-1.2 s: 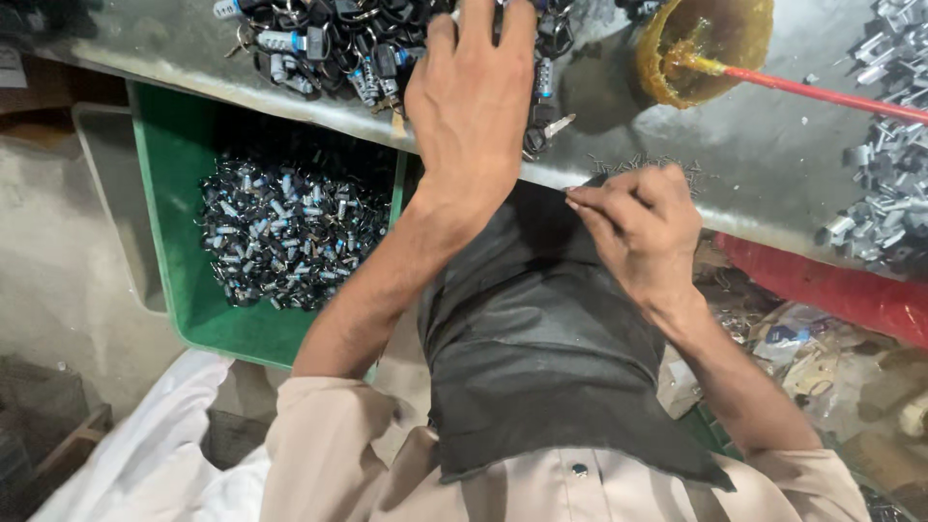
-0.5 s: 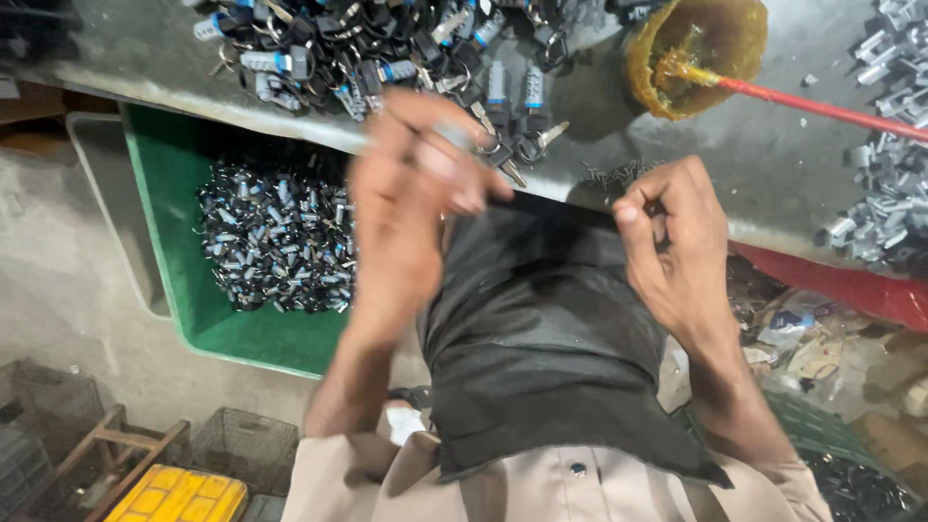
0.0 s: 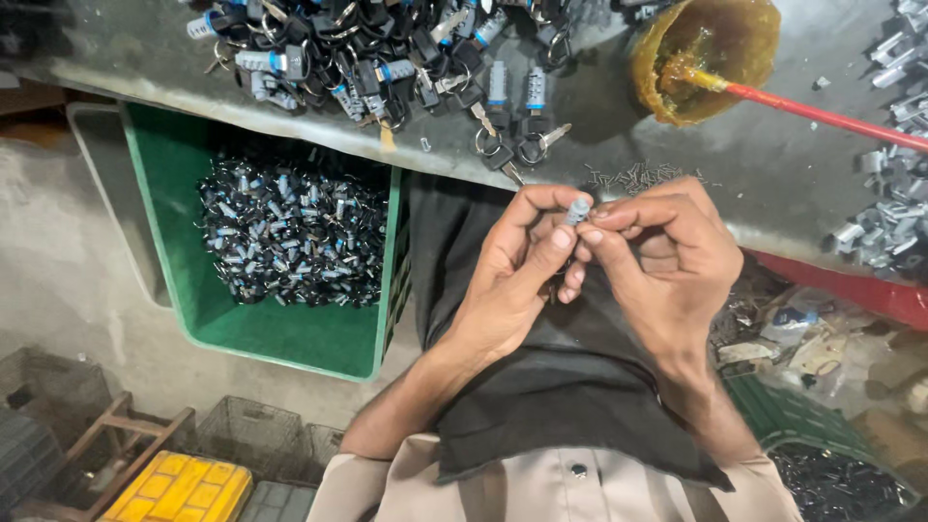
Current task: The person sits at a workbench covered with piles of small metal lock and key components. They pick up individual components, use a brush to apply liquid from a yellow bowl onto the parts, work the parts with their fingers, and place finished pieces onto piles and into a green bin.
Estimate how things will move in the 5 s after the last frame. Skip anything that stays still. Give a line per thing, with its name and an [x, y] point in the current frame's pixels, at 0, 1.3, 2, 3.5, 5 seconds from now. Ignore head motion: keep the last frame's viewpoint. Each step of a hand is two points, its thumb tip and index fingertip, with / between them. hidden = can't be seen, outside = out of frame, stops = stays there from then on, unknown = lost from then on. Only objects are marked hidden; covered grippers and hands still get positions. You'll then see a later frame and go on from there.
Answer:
red-handled brush: [795, 107] [848, 133] [815, 120] stops
grey lock cylinder with keys: [576, 218] [596, 173] hidden hidden hidden
grey lock cylinder with keys: [535, 109] [535, 109] [552, 85] [575, 237] hidden
left hand: [564, 233]/[577, 207] [557, 179]/[591, 169] [557, 96]/[528, 72] [555, 236]/[580, 222] [335, 217]/[327, 208]
right hand: [592, 226]/[611, 224] [797, 157]/[791, 144] [572, 213]/[564, 185] [585, 248]/[609, 234] [582, 211]/[585, 170]

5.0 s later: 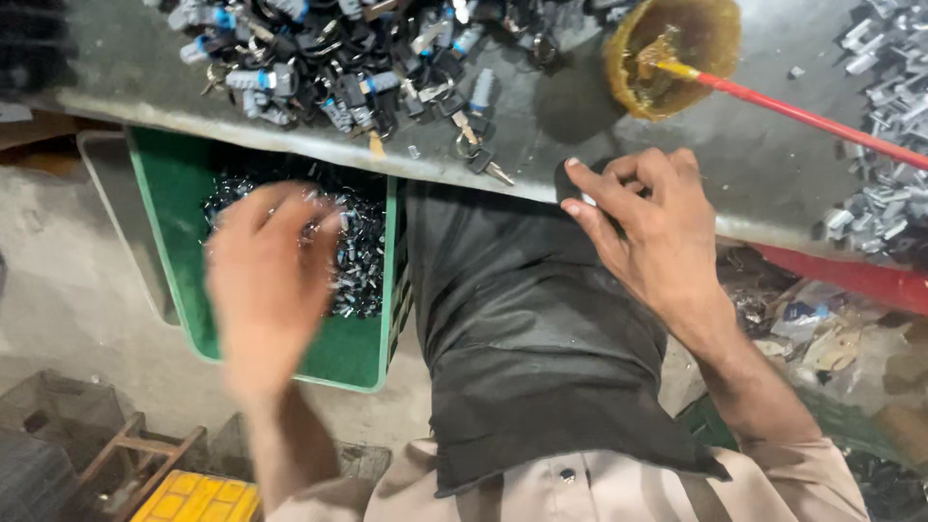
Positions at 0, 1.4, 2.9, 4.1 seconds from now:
red-handled brush: [786, 110] [786, 110] [820, 102] [800, 112]
grey lock cylinder with keys: [478, 110] [546, 223] [605, 158] hidden
grey lock cylinder with keys: [461, 46] [461, 46] [461, 46] [474, 185]
left hand: [331, 227]/[323, 219] [529, 225]/[548, 211] [559, 168]/[579, 167] [474, 194]/[485, 175]
right hand: [572, 210]/[571, 169] [561, 237]/[575, 221] [830, 117]/[830, 104] [613, 222]/[619, 214]

